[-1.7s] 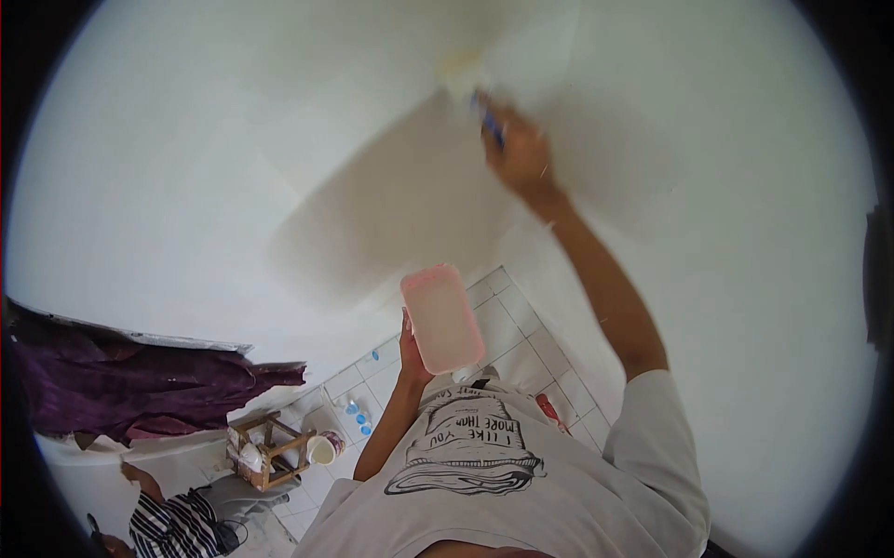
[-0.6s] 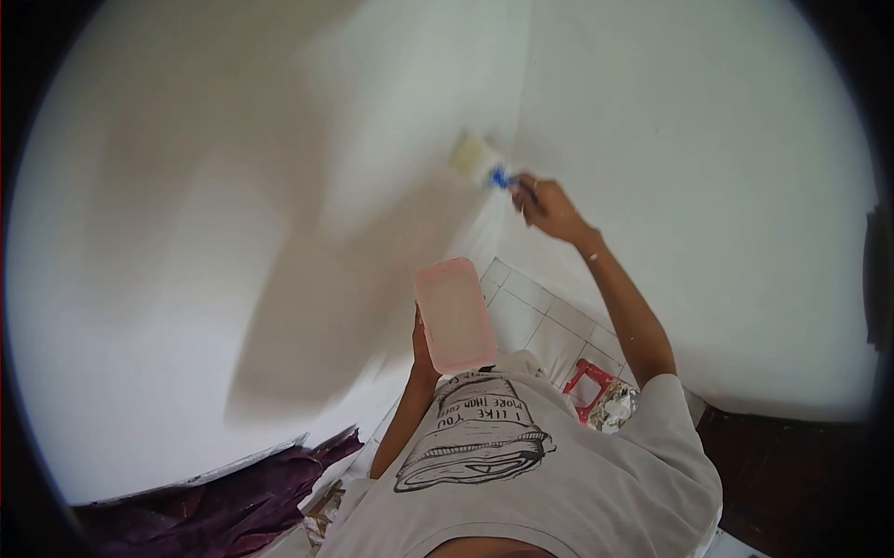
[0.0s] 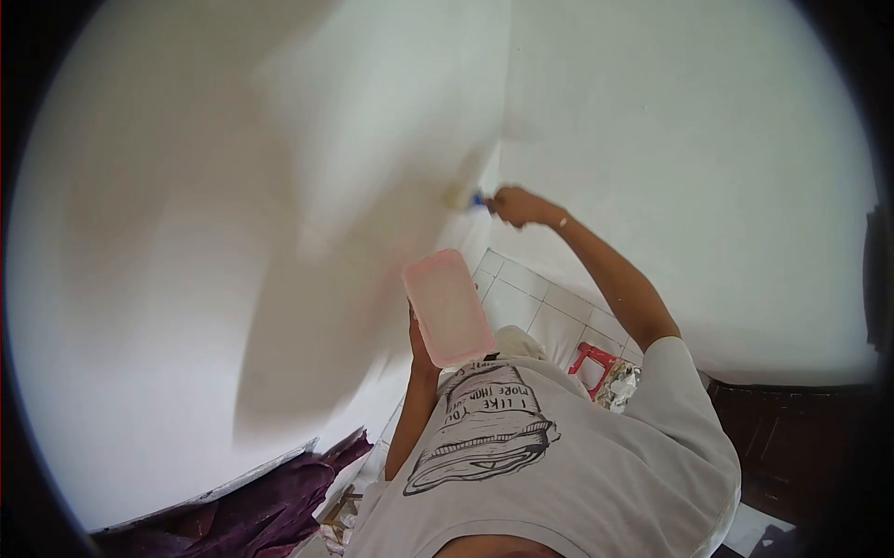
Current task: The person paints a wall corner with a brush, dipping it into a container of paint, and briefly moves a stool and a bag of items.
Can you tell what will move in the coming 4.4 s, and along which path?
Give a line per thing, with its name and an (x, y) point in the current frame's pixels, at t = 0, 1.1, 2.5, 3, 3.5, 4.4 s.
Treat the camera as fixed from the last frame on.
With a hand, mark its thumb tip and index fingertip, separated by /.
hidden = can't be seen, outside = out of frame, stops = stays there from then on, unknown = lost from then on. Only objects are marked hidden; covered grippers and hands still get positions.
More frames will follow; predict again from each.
paintbrush with blue handle: (475, 199) (453, 136) (422, 158) (400, 179) (432, 266) (445, 84)
pink rectangular paint container: (448, 308) (448, 314) (438, 340) (414, 365) (416, 364) (422, 360)
left hand: (414, 295)/(450, 274) (412, 307)/(441, 288) (410, 333)/(443, 305) (380, 360)/(416, 328) (386, 364)/(416, 330) (385, 356)/(421, 324)
right hand: (481, 202)/(497, 216) (466, 152)/(468, 169) (439, 171)/(446, 190) (420, 185)/(438, 223) (438, 263)/(457, 281) (465, 99)/(467, 147)

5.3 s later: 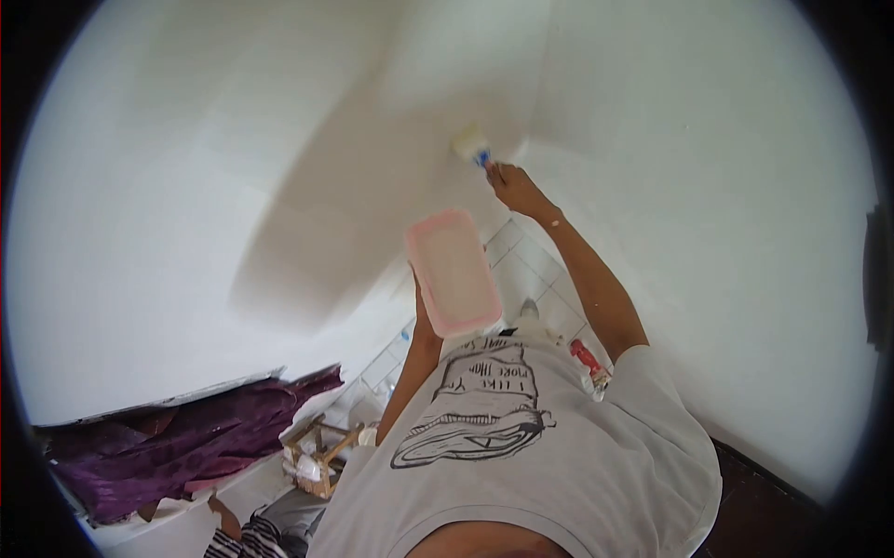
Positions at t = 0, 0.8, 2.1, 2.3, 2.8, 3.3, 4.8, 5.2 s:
paintbrush with blue handle: (482, 156) (621, 270) (628, 246) (631, 192) hidden hidden hidden hidden
pink rectangular paint container: (454, 273) (572, 238) (542, 241) (529, 242) (533, 256) (526, 255) (535, 221) (554, 173)
left hand: (423, 261)/(456, 241) (533, 214)/(568, 212) (507, 231)/(535, 221) (492, 233)/(520, 218) (495, 237)/(531, 222) (488, 238)/(524, 222) (499, 202)/(526, 190) (519, 155)/(544, 148)
right hand: (488, 165)/(493, 182) (642, 292)/(639, 279) (648, 259)/(644, 257) (650, 211)/(647, 207) unknown

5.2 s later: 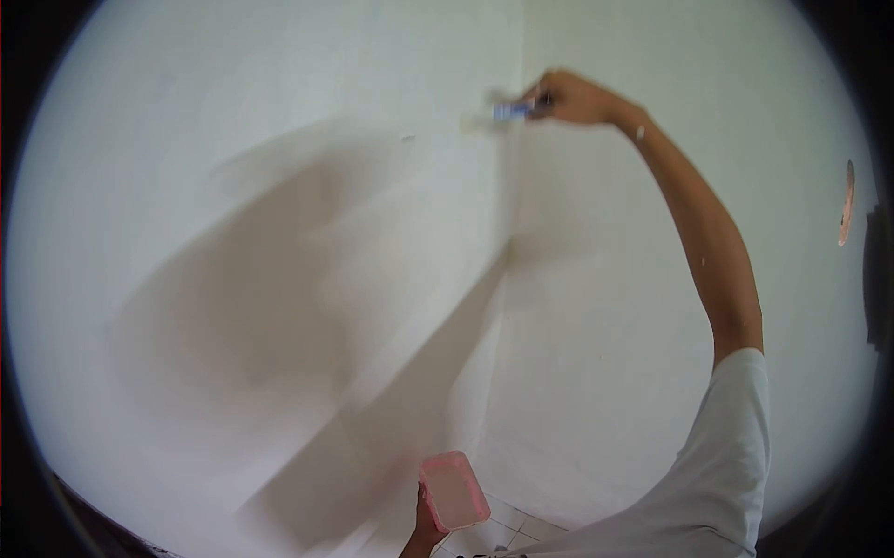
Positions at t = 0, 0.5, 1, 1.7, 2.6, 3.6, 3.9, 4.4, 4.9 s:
paintbrush with blue handle: (503, 112) (515, 160) (525, 117) (622, 248) (615, 297) (611, 266) (599, 243) (635, 226) (569, 370)
pink rectangular paint container: (454, 491) (473, 414) (493, 348) (594, 421) (571, 439) (578, 437) (561, 443) (561, 442) (550, 446)
left hand: (420, 480)/(445, 470) (447, 405)/(464, 395) (473, 342)/(483, 338) (576, 419)/(582, 409) (555, 439)/(562, 431) (555, 437)/(568, 425) (536, 443)/(549, 431) (542, 438)/(554, 428) (531, 439)/(543, 432)
right hand: (530, 115)/(516, 103) (525, 172)/(515, 158) (530, 125)/(529, 116) (632, 251)/(633, 246) (619, 308)/(617, 298) (624, 269)/(617, 266) (605, 258)/(601, 240) (643, 232)/(638, 222) (578, 376)/(569, 366)

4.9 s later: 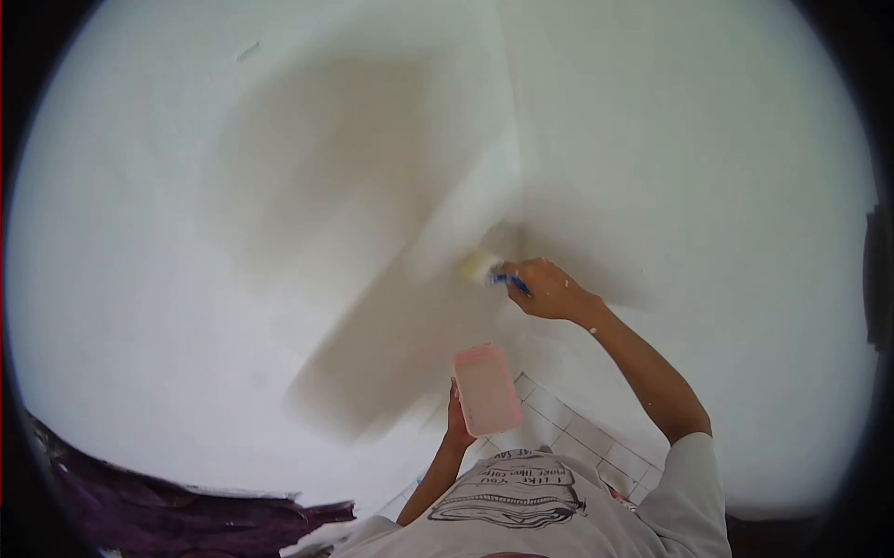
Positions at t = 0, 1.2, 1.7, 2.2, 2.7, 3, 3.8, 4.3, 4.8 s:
paintbrush with blue handle: (497, 275) (606, 177) (564, 322) (570, 225) (590, 157) (549, 285) (535, 343) (525, 255) (524, 219)
pink rectangular paint container: (486, 391) (562, 369) (538, 398) (538, 397) (540, 400) (536, 393) (517, 406) (513, 405) (508, 395)
left hand: (453, 378)/(482, 366) (537, 357)/(558, 351) (509, 386)/(532, 378) (510, 387)/(532, 378) (512, 389)/(538, 380) (507, 389)/(530, 374) (487, 404)/(507, 389) (480, 405)/(500, 387) (475, 390)/(502, 374)
right hand: (514, 288)/(497, 269) (624, 182)/(612, 173) (575, 322)/(562, 314) (579, 245)/(577, 242) (611, 179)/(598, 157) (559, 303)/(548, 287) (543, 342)/(530, 331) (528, 275)/(526, 251) (540, 236)/(545, 236)

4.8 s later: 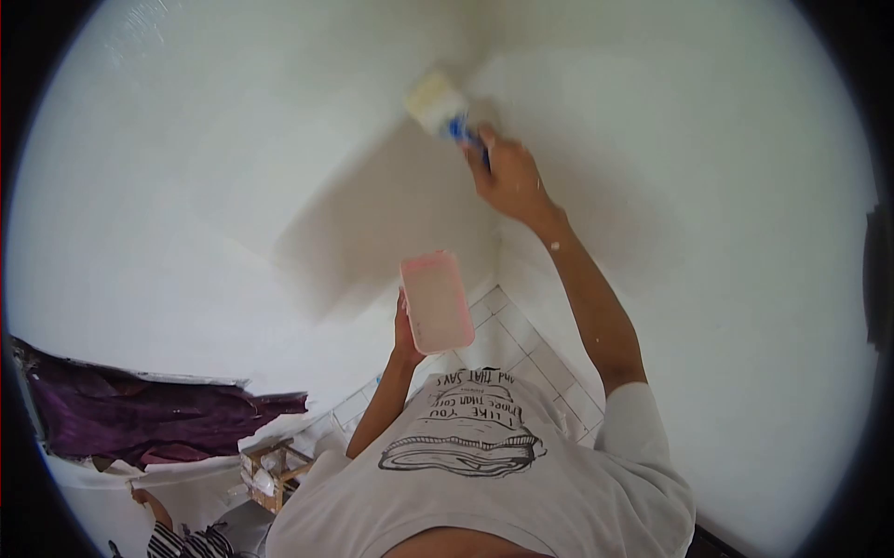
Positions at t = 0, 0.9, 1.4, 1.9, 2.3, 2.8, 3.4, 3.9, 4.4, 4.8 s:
paintbrush with blue handle: (455, 127) (424, 142) (422, 135) (460, 262) (437, 162) (432, 137) (449, 377) (468, 458) (459, 492) (461, 501)
pink rectangular paint container: (436, 301) (415, 319) (402, 314) (370, 311) (381, 312) (391, 320) (423, 355) (470, 416) (466, 444) (471, 457)
left hand: (404, 290)/(435, 280) (380, 310)/(409, 294) (366, 300)/(399, 286) (346, 296)/(381, 284) (354, 290)/(389, 282) (357, 296)/(398, 296) (393, 324)/(429, 329) (440, 379)/(481, 386) (431, 420)/(475, 415) (440, 434)/(484, 432)
right hand: (469, 147)/(479, 147) (426, 158)/(434, 159) (435, 144)/(438, 171) (457, 262)/(468, 276) (435, 174)/(447, 185) (428, 152)/(432, 177) (457, 399)/(462, 391) (488, 481)/(488, 467) (472, 507)/(475, 501) (477, 515)/(480, 510)

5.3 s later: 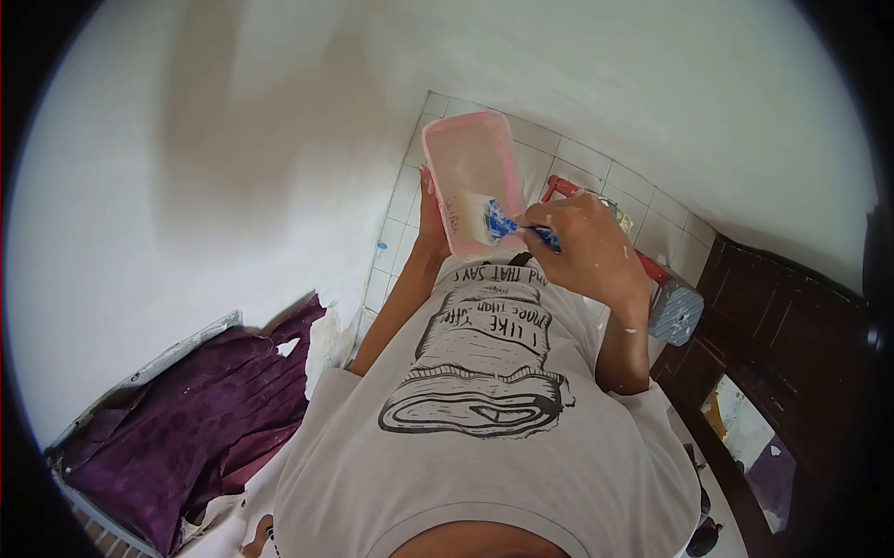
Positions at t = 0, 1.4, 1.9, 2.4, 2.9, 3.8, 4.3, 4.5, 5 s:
paintbrush with blue handle: (499, 222) (368, 35) (326, 12) (330, 33) outside (302, 34) (319, 44) (228, 2) (290, 27)
pink rectangular paint container: (475, 184) (338, 132) (319, 108) (319, 105) (306, 108) (288, 132) stops
left hand: (417, 165)/(471, 151) (294, 141)/(326, 115) (276, 119)/(307, 96) (277, 124)/(304, 98) (264, 126)/(291, 98) (253, 147)/(275, 119) (259, 146)/(281, 118) stops
right hand: (530, 235)/(527, 225) (384, 39)/(380, 53) (332, 9)/(342, 18) (335, 29)/(344, 35) outside (307, 32)/(321, 43) (316, 38)/(334, 50) outside/(257, 3) (291, 22)/(315, 33)

